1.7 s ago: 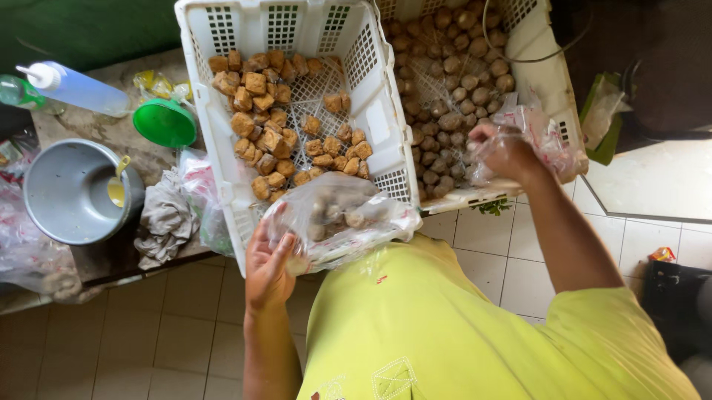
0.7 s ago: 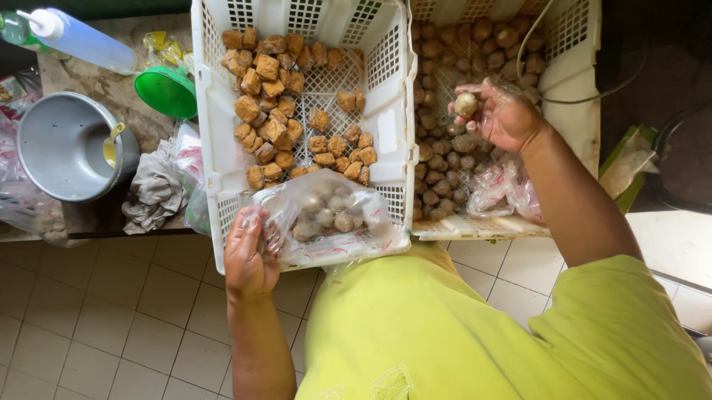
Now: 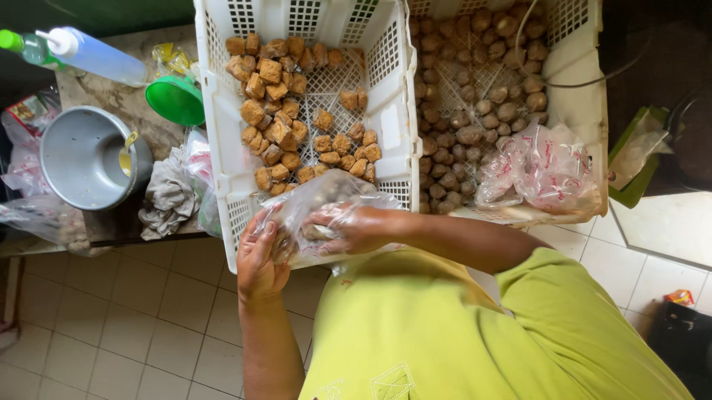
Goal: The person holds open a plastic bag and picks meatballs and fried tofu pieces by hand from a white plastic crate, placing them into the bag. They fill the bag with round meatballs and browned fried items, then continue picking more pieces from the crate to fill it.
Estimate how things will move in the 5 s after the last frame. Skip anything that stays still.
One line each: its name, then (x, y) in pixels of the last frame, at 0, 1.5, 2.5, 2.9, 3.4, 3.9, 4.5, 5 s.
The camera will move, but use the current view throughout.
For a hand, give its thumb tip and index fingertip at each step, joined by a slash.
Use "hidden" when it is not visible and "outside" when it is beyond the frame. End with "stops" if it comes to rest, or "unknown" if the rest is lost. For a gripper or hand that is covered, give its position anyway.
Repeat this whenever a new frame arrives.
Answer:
round meatball: hidden hidden hidden (450, 78) (354, 215) hidden hidden hidden
left hand: (269, 225)/(273, 208) (273, 217)/(282, 193) (247, 243)/(253, 223) (256, 233)/(262, 210) (275, 217)/(281, 189) (271, 228)/(274, 205) (247, 237)/(253, 216) (267, 219)/(273, 197)
right hand: (328, 257)/(313, 237) (368, 204)/(348, 203) (407, 67)/(409, 61) (451, 55)/(433, 63) (353, 207)/(340, 207) (414, 106)/(413, 105) (404, 51)/(409, 52) (445, 118)/(413, 115)

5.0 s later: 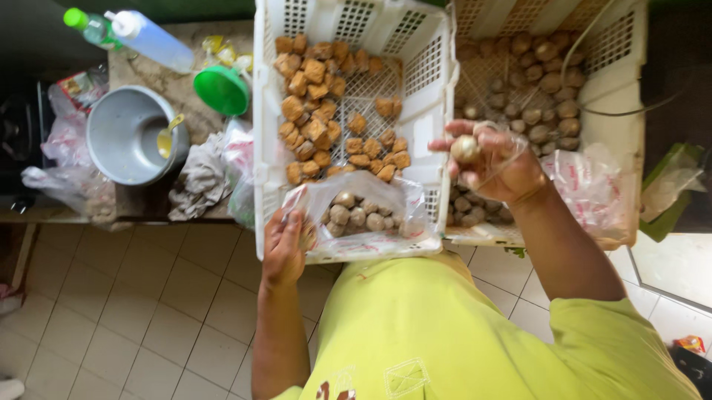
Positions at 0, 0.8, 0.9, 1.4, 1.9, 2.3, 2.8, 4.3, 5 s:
clear plastic bag of meatballs: (358, 213) (360, 216) (362, 217) (359, 219) (358, 217) (343, 215) (359, 220) (348, 213) (352, 223)
round meatball: hidden hidden hidden hidden (465, 151) (347, 209) hidden hidden hidden
left hand: (296, 214)/(303, 193) (297, 211)/(305, 188) (294, 214)/(303, 192) (282, 224)/(292, 202) (293, 214)/(302, 193) (304, 215)/(308, 188) (294, 226)/(294, 198) (312, 218)/(313, 193) (275, 235)/(275, 212)
right hand: (485, 133)/(451, 127) (488, 97)/(497, 73) (510, 97)/(519, 73) (533, 84)/(535, 81) (488, 134)/(459, 130) (359, 214)/(343, 189) (529, 115)/(533, 109) (372, 216)/(359, 205) (531, 93)/(536, 83)

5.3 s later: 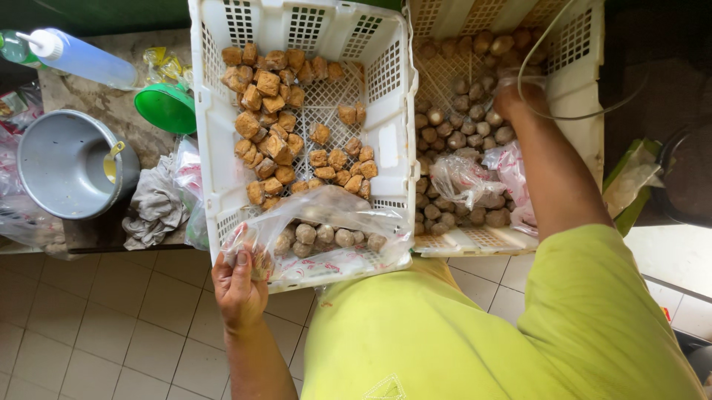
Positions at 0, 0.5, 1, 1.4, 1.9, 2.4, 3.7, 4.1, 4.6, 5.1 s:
clear plastic bag of meatballs: (323, 236) (327, 234) (306, 231) (320, 237) (318, 237) (316, 232) (328, 237) (320, 237) (324, 235) (327, 235)
left hand: (241, 255)/(241, 229) (267, 239)/(267, 212) (265, 231)/(262, 222) (263, 265)/(261, 244) (265, 272)/(248, 245) (290, 254)/(270, 222) (275, 263)/(254, 228) (266, 266)/(242, 229) (281, 259)/(260, 228) (278, 263)/(257, 229)
right hand: (491, 93)/(495, 79) (435, 180)/(402, 173) (332, 237)/(325, 220) (466, 94)/(472, 81) (464, 63)/(473, 49) (379, 240)/(356, 221) (526, 177)/(533, 165) (488, 130)/(496, 126) (464, 157)/(439, 169) (413, 190)/(408, 185)

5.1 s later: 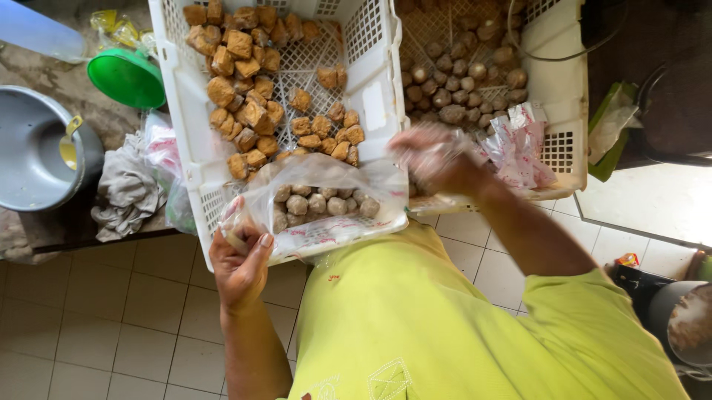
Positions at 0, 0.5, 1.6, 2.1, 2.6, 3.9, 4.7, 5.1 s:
clear plastic bag of meatballs: (317, 204) (308, 208) (308, 208) (305, 211) (304, 213) (311, 205) stops
crumpled red-printed plastic bags: (512, 150) (512, 150) (512, 150) (512, 150) (512, 150) (490, 154) (482, 155) (499, 150)
left hand: (268, 237)/(242, 203) (257, 249)/(227, 215) (258, 251)/(230, 216) (247, 253)/(214, 219) (243, 258)/(209, 228) (258, 240)/(226, 205) (259, 242)/(229, 206) (254, 248)/(221, 214)
right hand: (401, 150)/(395, 146) (505, 74)/(499, 66) (475, 49)/(468, 40) (419, 41)/(410, 24) (414, 105)/(413, 98) (456, 149)/(449, 143) (451, 165)/(440, 161) (470, 160)/(460, 145)

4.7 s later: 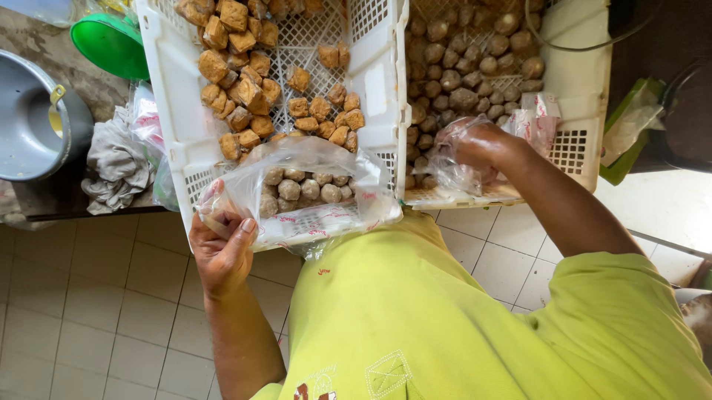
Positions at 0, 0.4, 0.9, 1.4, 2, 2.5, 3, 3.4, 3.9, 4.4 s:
crumpled red-printed plastic bags: (489, 147) (507, 144) (537, 139) (534, 131) (489, 28) outside outside outside hidden hidden
left hand: (250, 224)/(221, 185) (245, 231)/(213, 194) (247, 231)/(216, 194) (261, 219)/(235, 181) (276, 213)/(255, 176) (273, 217)/(253, 183) (260, 225)/(236, 191) (249, 230)/(221, 194) (244, 228)/(212, 191) (268, 212)/(245, 176)
right hand: (457, 154)/(445, 149) (476, 151)/(468, 134) (505, 154)/(511, 119) (524, 156)/(517, 129) (499, 29)/(502, 10) outside outside (456, 39)/(463, 26) (516, 77)/(522, 75) (351, 222)/(334, 209)

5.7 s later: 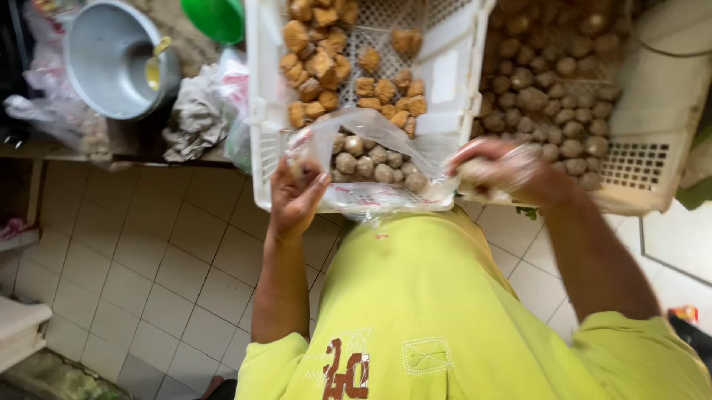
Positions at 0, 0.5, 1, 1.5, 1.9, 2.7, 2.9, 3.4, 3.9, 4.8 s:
round meatball: hidden hidden hidden hidden hidden (546, 132) (454, 179) hidden hidden hidden
left hand: (325, 177)/(311, 153) (323, 181)/(307, 156) (315, 187)/(295, 146) (325, 180)/(308, 139) (319, 183)/(300, 138) (332, 172)/(320, 147) (334, 173)/(321, 134) (322, 185)/(306, 142) (327, 181)/(312, 144) (309, 190)/(289, 145)
right hand: (467, 171)/(452, 169) (507, 126)/(509, 113) (519, 189)/(524, 178) (498, 152)/(485, 151) (452, 159)/(443, 146) (537, 121)/(537, 113) (460, 177)/(442, 170) (535, 131)/(535, 124) (540, 142)/(547, 133) (578, 173)/(569, 168)

